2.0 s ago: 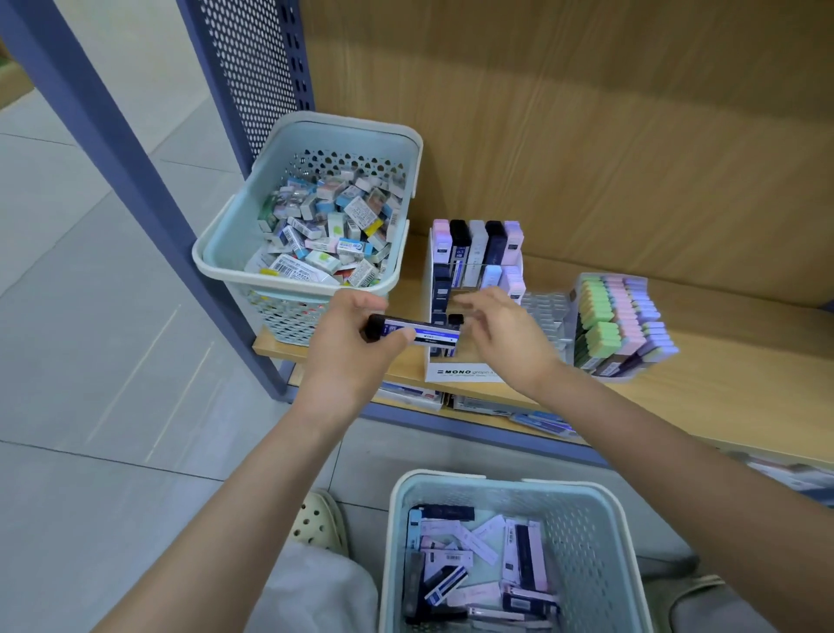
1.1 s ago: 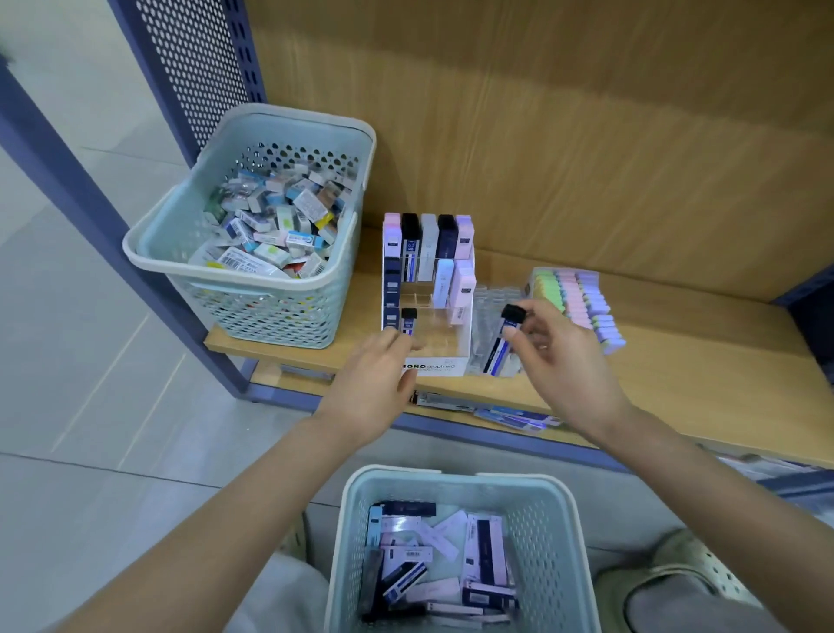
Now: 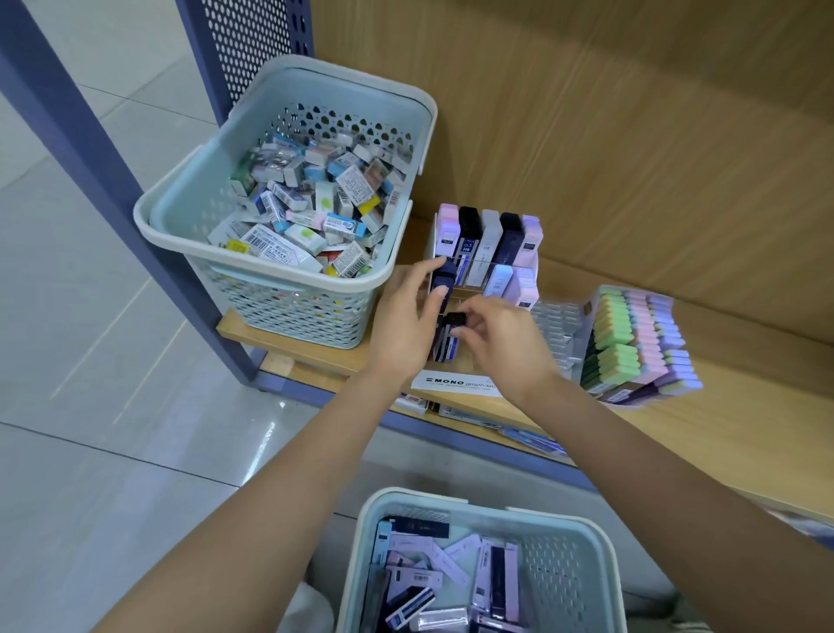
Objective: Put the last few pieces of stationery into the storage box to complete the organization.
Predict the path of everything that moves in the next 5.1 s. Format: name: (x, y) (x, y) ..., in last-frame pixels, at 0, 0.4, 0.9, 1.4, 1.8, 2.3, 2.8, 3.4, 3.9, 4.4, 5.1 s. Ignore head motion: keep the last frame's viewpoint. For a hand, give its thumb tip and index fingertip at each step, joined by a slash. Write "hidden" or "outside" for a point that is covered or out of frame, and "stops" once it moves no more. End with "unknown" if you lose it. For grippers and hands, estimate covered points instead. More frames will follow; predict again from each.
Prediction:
lilac lead case: hidden hidden hidden hidden hidden hidden hidden hidden (541, 569) (639, 580) (622, 575)
lilac lead case: hidden hidden hidden hidden hidden hidden hidden hidden (530, 588) (619, 586) (604, 582)
left hand: (439, 281)/(445, 252) (437, 284)/(442, 254) (433, 292)/(429, 244) (430, 297)/(436, 254) (430, 451)/(426, 428) (426, 587)/(432, 548) (412, 578)/(419, 540) (433, 565)/(421, 565) (532, 591)/(524, 594) (489, 575)/(477, 565) (509, 572)/(458, 556)
right hand: (455, 324)/(456, 305) (456, 314)/(452, 300) (466, 323)/(469, 312) (474, 336)/(464, 310) (539, 475)/(539, 448) (493, 586)/(481, 544) outside/(455, 589) (485, 558)/(483, 550) (536, 585)/(524, 576) (630, 581)/(623, 575) (616, 581)/(607, 575)

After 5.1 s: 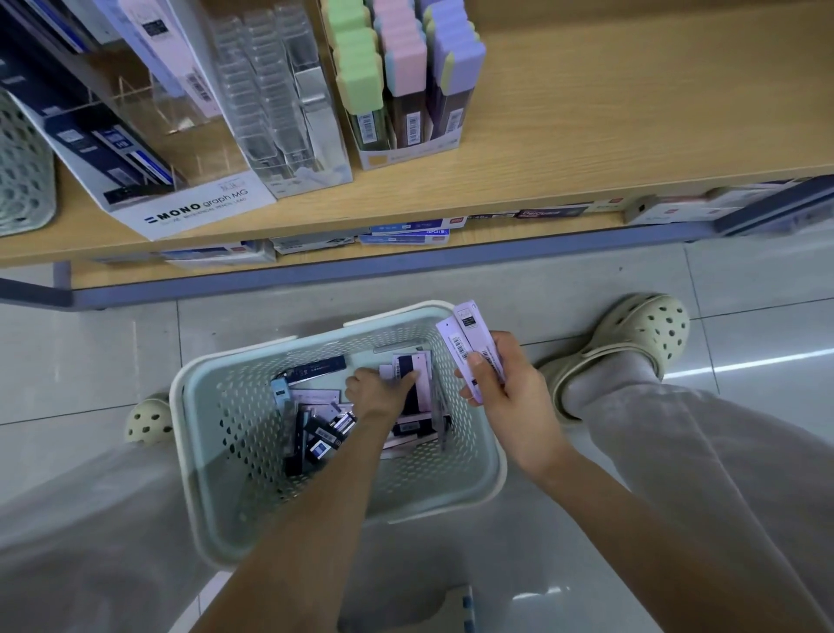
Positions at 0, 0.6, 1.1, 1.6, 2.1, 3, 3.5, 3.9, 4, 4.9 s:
lilac lead case: (480, 342) (480, 346) (479, 356) (441, 373) (214, 175) (124, 13) hidden hidden hidden hidden
lilac lead case: (461, 356) (462, 362) (459, 374) (363, 373) outside outside outside outside outside (116, 39)
lilac lead case: hidden (392, 383) (431, 362) (358, 296) (152, 173) (121, 141) (131, 152) (148, 151) (139, 138) (138, 125)
left hand: (419, 372)/(374, 376) (399, 387)/(390, 387) (454, 358)/(464, 361) (348, 340)/(363, 339) outside outside outside outside outside outside
right hand: (471, 351)/(466, 348) (473, 355)/(466, 348) (476, 366)/(469, 361) (445, 389)/(451, 383) (235, 136)/(226, 103) outside outside outside outside outside

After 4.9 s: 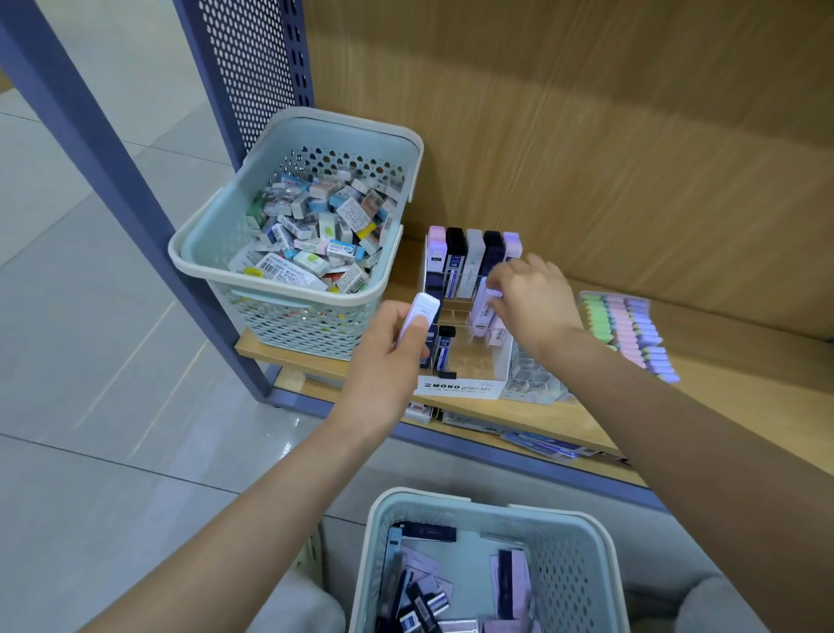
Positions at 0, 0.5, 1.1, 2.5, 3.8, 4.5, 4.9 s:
lilac lead case: (418, 321) (442, 345) (507, 347) (486, 314) (495, 325) stops
black lead case: (422, 608) (422, 608) (422, 608) (422, 608) hidden (541, 590) (636, 630)
left hand: (421, 310)/(428, 328) (446, 344)/(457, 341) (522, 339)/(502, 318) (474, 354)/(476, 311) (430, 599)/(434, 600) (511, 596)/(514, 603) outside
right hand: (498, 287)/(496, 271) (480, 276)/(461, 290) (493, 355)/(491, 312) (516, 364)/(502, 318) outside (544, 581)/(533, 581) (634, 613)/(624, 612)

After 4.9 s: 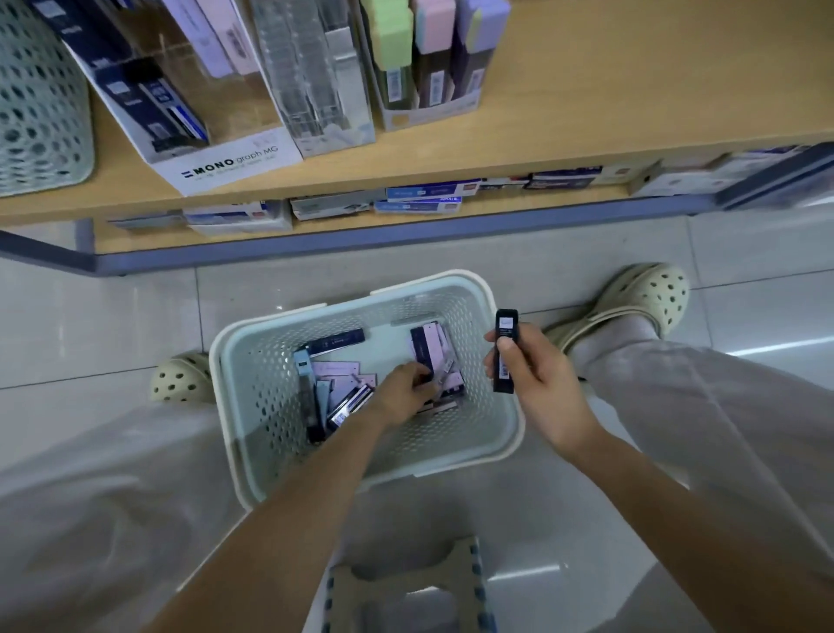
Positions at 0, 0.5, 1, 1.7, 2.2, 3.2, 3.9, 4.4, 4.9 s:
black lead case: (506, 350) (505, 351) (541, 358) (564, 364) (540, 370) (559, 359) (547, 370) (491, 381) (410, 404)
clear lead case: hidden (422, 347) (512, 353) (542, 361) (519, 363) (531, 356) (521, 364) (468, 398) (391, 424)
navy lead case: hidden hidden hidden hidden hidden (547, 365) (535, 362) (449, 360) (361, 348)
clear lead case with pink cap: hidden hidden hidden hidden hidden (441, 390) (436, 367) (432, 376) (325, 371)
left hand: (439, 387)/(432, 390) (401, 367)/(406, 364) (509, 370)/(504, 380) (454, 421)/(460, 409) (454, 345)/(460, 358) (438, 397)/(427, 381) (430, 379)/(425, 383) (444, 359)/(460, 378) (364, 357)/(392, 353)
right hand: (499, 337)/(486, 340) (501, 332)/(490, 338) (522, 343)/(515, 349) (546, 349)/(544, 343) (522, 349)/(514, 354) (530, 343)/(522, 344) (517, 348)/(512, 353) (461, 376)/(452, 382) (382, 376)/(364, 398)

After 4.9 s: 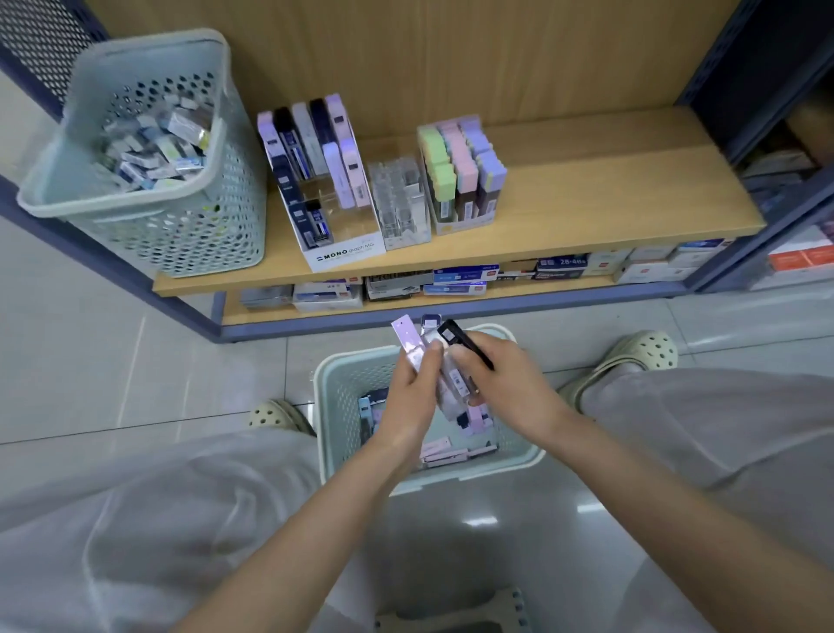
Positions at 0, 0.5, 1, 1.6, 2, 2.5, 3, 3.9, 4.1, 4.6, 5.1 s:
black lead case: (467, 346) (431, 288) (352, 189) (312, 226) hidden hidden hidden hidden hidden hidden hidden
clear lead case: (452, 378) (340, 297) (232, 223) (218, 232) (230, 237) (278, 265) (263, 259) (218, 241) (216, 241) (235, 243) (272, 270)
navy lead case: (434, 334) (315, 255) (202, 182) (187, 186) (201, 195) (273, 210) (287, 204) (285, 209) (296, 195) (307, 225) hidden
lilac lead case: hidden hidden hidden hidden hidden hidden (249, 200) (185, 197) (185, 199) (205, 203) (258, 231)
clear lead case with pink cap: (413, 346) (289, 265) (177, 193) (166, 200) (183, 209) (249, 235) (231, 224) (172, 223) (173, 224) (195, 228) (243, 250)
left hand: (437, 335)/(451, 342) (317, 251)/(325, 251) (206, 180)/(209, 170) (198, 188)/(191, 179) (211, 198)/(204, 189) (267, 228)/(280, 216) (253, 220)/(256, 206) (205, 216)/(196, 201) (207, 218)/(196, 205) (220, 221)/(215, 209) (265, 251)/(267, 240)
right hand: (449, 340)/(438, 356) (432, 277)/(438, 293) (351, 181)/(345, 178) (304, 214)/(301, 207) (287, 191)/(288, 191) (273, 177)/(279, 193) (273, 176)/(266, 176) (285, 208)/(281, 191) (302, 191)/(289, 173) (302, 217)/(298, 207) (258, 206)/(255, 193)

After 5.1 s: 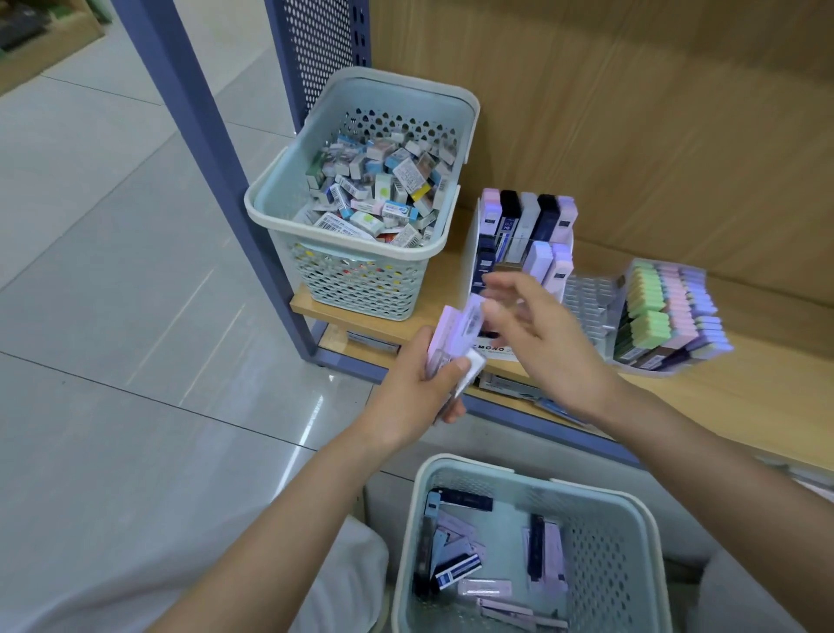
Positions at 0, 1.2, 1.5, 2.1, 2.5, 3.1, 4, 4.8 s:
clear lead case: (464, 375) (560, 348) (505, 273) hidden hidden (506, 243) (580, 273) (611, 308)
lilac lead case: (467, 326) (566, 375) (590, 269) (533, 275) (533, 275) (529, 276) hidden (574, 277)
clear lead case with pink cap: (443, 341) (567, 311) (495, 253) (493, 207) (490, 206) (485, 205) (566, 233) (577, 233)
left hand: (467, 352)/(469, 338) (613, 371)/(587, 331) (535, 270)/(527, 248) (513, 216)/(529, 211) (514, 209)/(528, 206) (509, 210)/(515, 213) (580, 242)/(613, 243) (565, 250)/(576, 247)
right hand: (480, 303)/(474, 281) (585, 375)/(608, 323) (617, 261)/(625, 257) (553, 253)/(551, 241) (559, 244)/(552, 237) (553, 284)/(540, 267) (567, 283)/(583, 224) (623, 286)/(618, 281)

